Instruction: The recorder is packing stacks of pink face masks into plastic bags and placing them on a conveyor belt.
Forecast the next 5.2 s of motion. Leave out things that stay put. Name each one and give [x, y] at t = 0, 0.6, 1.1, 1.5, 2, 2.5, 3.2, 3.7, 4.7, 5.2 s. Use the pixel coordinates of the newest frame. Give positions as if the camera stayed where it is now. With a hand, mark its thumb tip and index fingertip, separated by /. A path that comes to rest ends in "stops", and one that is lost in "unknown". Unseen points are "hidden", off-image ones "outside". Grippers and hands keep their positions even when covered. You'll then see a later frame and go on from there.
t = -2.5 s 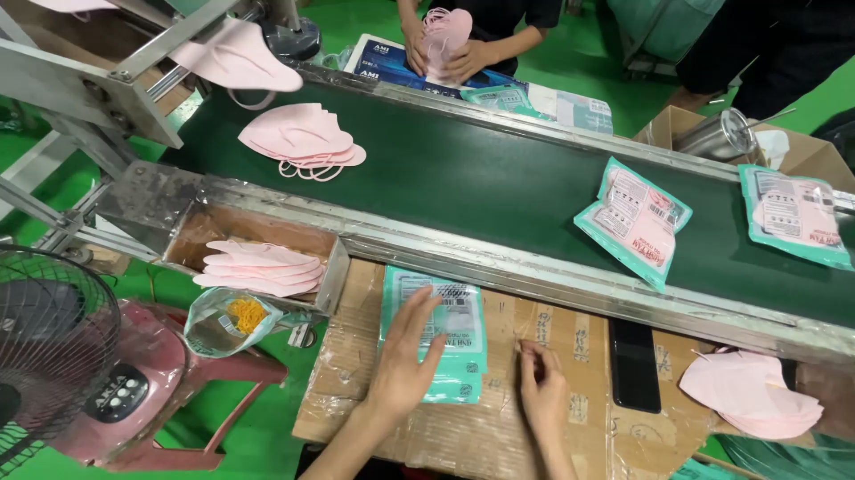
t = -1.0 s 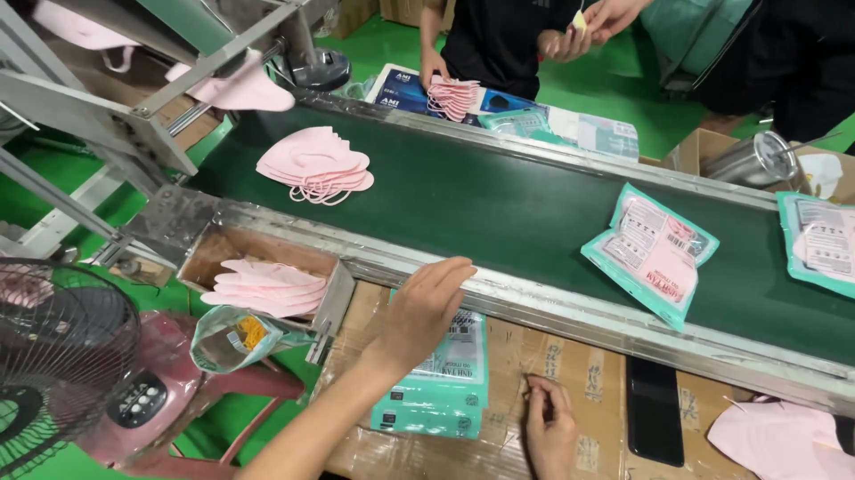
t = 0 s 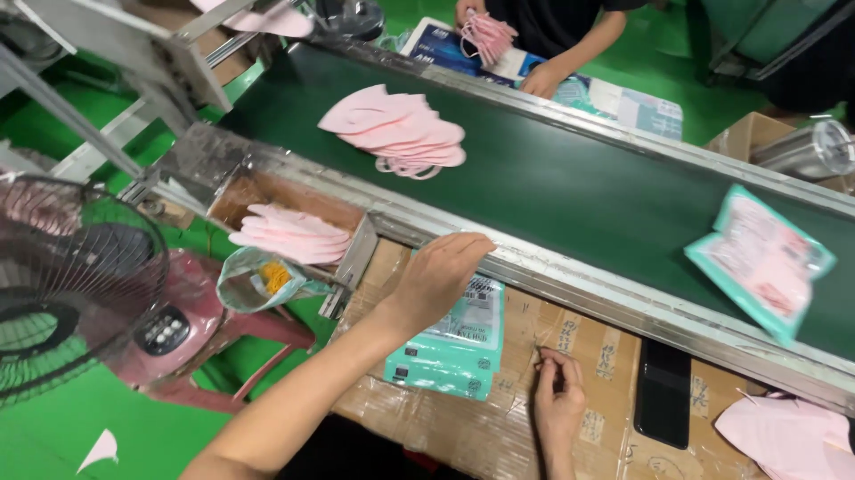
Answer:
stack of pink face masks: [394, 131] [513, 184] [595, 403] [579, 428] [616, 410] [471, 384] [488, 405] [542, 368] [545, 399] [541, 433]
teal plastic mask bag: [454, 324] [454, 324] [454, 324] [454, 324] [454, 324] [450, 309] [497, 344] [512, 313] [553, 390] [554, 420]
left hand: [474, 260]/[488, 243] [537, 203]/[547, 187] [561, 448]/[566, 340] [560, 435]/[562, 359] [488, 395]/[492, 372] [462, 366]/[465, 345] [471, 364]/[480, 352] [520, 377]/[507, 351] [516, 348]/[517, 333] [524, 369]/[529, 361]
right hand: [546, 362]/[542, 354] [588, 371]/[606, 351] unknown

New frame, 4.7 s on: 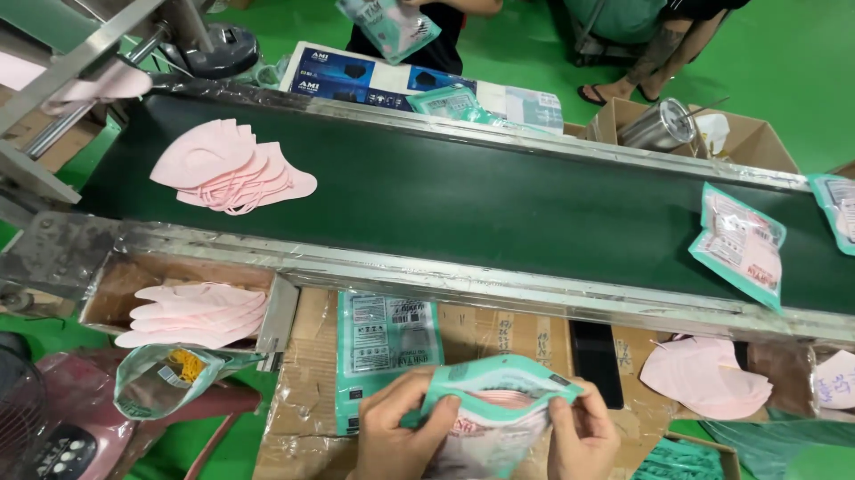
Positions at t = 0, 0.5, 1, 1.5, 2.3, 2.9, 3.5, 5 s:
stack of pink face masks: [492, 424] [495, 462] hidden hidden [646, 213] stops
stack of pink face masks: [230, 168] [230, 168] [230, 168] [230, 168] [403, 176] [522, 433] [530, 428] [453, 437]
teal plastic mask bag: [497, 416] [503, 447] [487, 477] outside [645, 217] stops
teal plastic mask bag: [389, 347] [389, 347] [389, 347] [389, 347] [389, 347] [389, 347] [389, 347] [436, 363]
left hand: [451, 396]/[449, 378] [463, 417]/[467, 406] outside/[472, 474] outside/[472, 474] [426, 207]/[431, 191] [514, 471]/[501, 373] [506, 440]/[500, 386] [424, 419]/[418, 385]
right hand: [554, 400]/[563, 381] [545, 414]/[547, 412] [510, 468]/[518, 460] [516, 472]/[519, 464] [563, 359]/[560, 331] [526, 442]/[556, 391] [550, 430]/[547, 404] [489, 401]/[505, 380]

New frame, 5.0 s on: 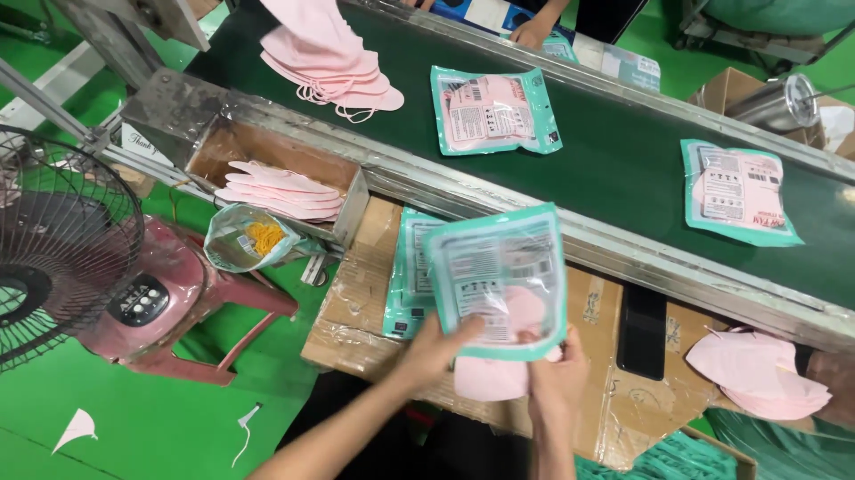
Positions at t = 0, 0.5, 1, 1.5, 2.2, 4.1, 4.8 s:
stack of pink face masks: [500, 349] [516, 308] [545, 348] [541, 389] [537, 416] hidden hidden
teal plastic mask bag: [497, 283] [508, 300] [548, 347] [543, 386] [532, 405] [778, 234] [778, 234]
teal plastic mask bag: [412, 269] [412, 269] [412, 269] [412, 269] [412, 269] [412, 269] [445, 257]
pile of empty teal bags: [412, 283] [412, 283] [412, 283] [412, 283] [412, 283] [412, 283] [442, 270]
left hand: [480, 324]/[477, 296] [501, 350]/[500, 327] [496, 371]/[462, 300] [504, 356]/[502, 343] [527, 395]/[518, 385] outside/[360, 456] [400, 266]/[384, 233]
right hand: [534, 333]/[552, 319] [523, 356]/[513, 344] [590, 361]/[596, 346] [590, 389]/[594, 375] [563, 400]/[561, 394] [526, 355]/[529, 346] [517, 302]/[522, 284]

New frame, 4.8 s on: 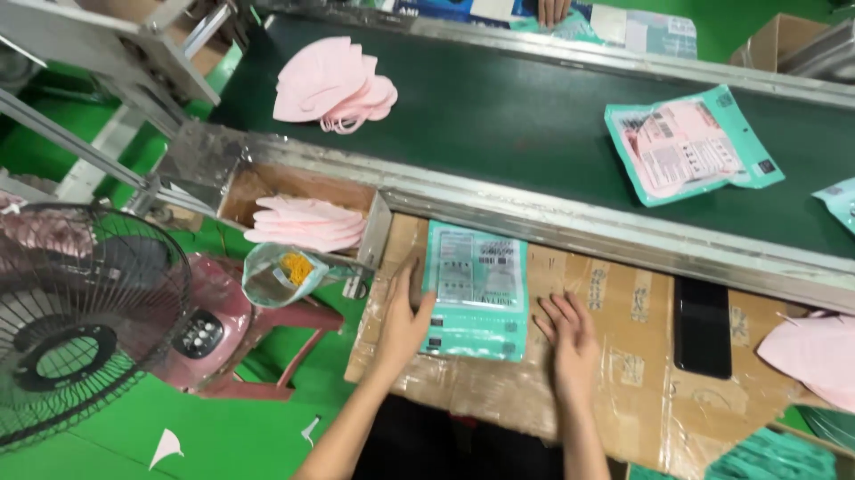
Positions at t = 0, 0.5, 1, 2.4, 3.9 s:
stack of pink face masks: [334, 84] [334, 84] [334, 84] [633, 368] [519, 358]
teal plastic mask bag: [477, 280] [483, 297] [483, 297] [483, 297] [478, 290]
left hand: [432, 292]/[413, 261] [507, 310]/[513, 282] [465, 229]/[473, 193] [605, 394]/[595, 309] [494, 332]/[499, 317]
right hand: [563, 315]/[568, 292] [588, 319]/[565, 294] [589, 325]/[569, 302] [606, 386]/[646, 336] [537, 339]/[535, 331]

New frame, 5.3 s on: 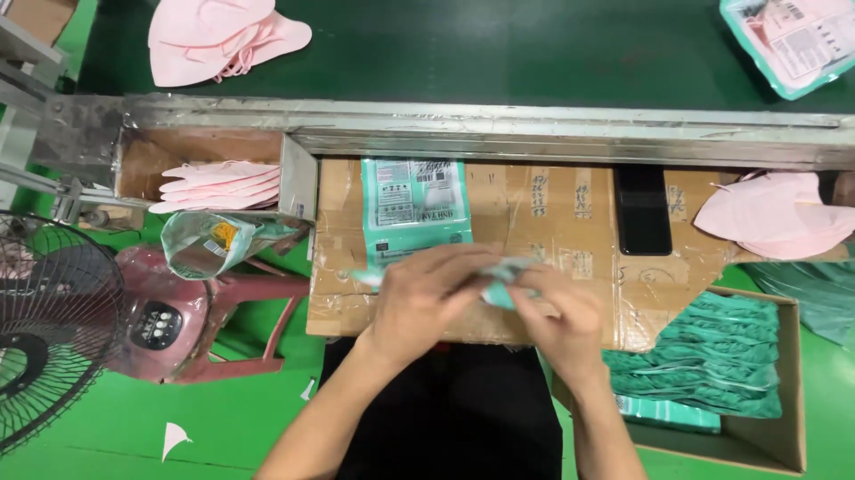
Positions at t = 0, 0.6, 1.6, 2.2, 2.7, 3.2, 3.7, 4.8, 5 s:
stack of pink face masks: hidden [502, 316] outside hidden hidden hidden hidden hidden hidden
stack of pink face masks: [223, 37] [223, 37] [405, 17] [554, 278] [567, 283] [568, 284] [566, 283] [456, 294] [460, 286]
teal plastic mask bag: [481, 277] [509, 306] outside outside outside outside hidden hidden hidden
teal plastic mask bag: [415, 207] [415, 207] [415, 207] [415, 207] [415, 207] [415, 207] [415, 207] [414, 212] [445, 226]
left hand: [484, 279]/[485, 257] [471, 277]/[477, 268] [433, 42]/[431, 12] [532, 319]/[518, 231] [547, 325]/[535, 246] [544, 312]/[544, 254] [499, 286]/[498, 254] [423, 247]/[421, 243] [453, 289]/[452, 283]
right hand: [522, 286]/[539, 260] [567, 269]/[568, 270] [585, 235]/[583, 221] [546, 314]/[551, 278] [551, 313]/[587, 258] [547, 317]/[615, 234] [600, 286]/[598, 270] [482, 270]/[488, 260] [489, 267]/[501, 252]

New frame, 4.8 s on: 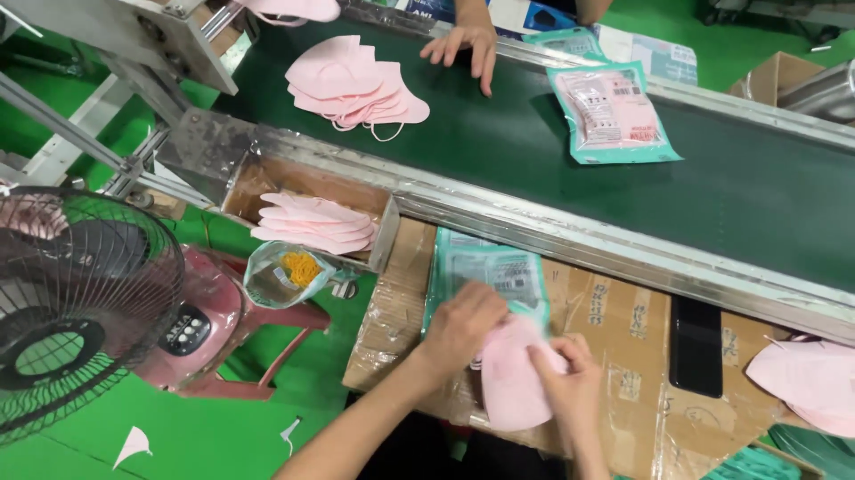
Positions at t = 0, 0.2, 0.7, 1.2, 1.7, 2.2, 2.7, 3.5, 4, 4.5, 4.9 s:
stack of pink face masks: [516, 372] [528, 365] [537, 347] [553, 348] [543, 410] [533, 399] [514, 411] hidden hidden [640, 328] hidden
teal plastic mask bag: [494, 283] [518, 302] [530, 303] [546, 343] [538, 411] [537, 394] [520, 404] [497, 430] [511, 419] [647, 324] hidden
pile of empty teal bags: [461, 273] [461, 273] [461, 273] [461, 273] [461, 273] [461, 273] [461, 273] [461, 273] [461, 273] [471, 303] [469, 304]
left hand: [499, 319]/[499, 315] [527, 370]/[529, 364] [512, 359]/[507, 337] [538, 473]/[536, 453] [517, 411]/[516, 391] [486, 382]/[486, 366] [485, 379]/[486, 371] [499, 432]/[488, 407] [492, 399]/[488, 388] [460, 327]/[458, 295] [431, 289]/[416, 256]
right hand: [535, 351]/[541, 343] [547, 351]/[562, 340] [556, 356]/[568, 341] [583, 382]/[579, 368] [604, 405]/[624, 382] [607, 382]/[607, 372] [570, 385]/[572, 382] [521, 421]/[523, 411] [530, 412]/[531, 401] [657, 356]/[667, 339] [538, 322]/[549, 294]

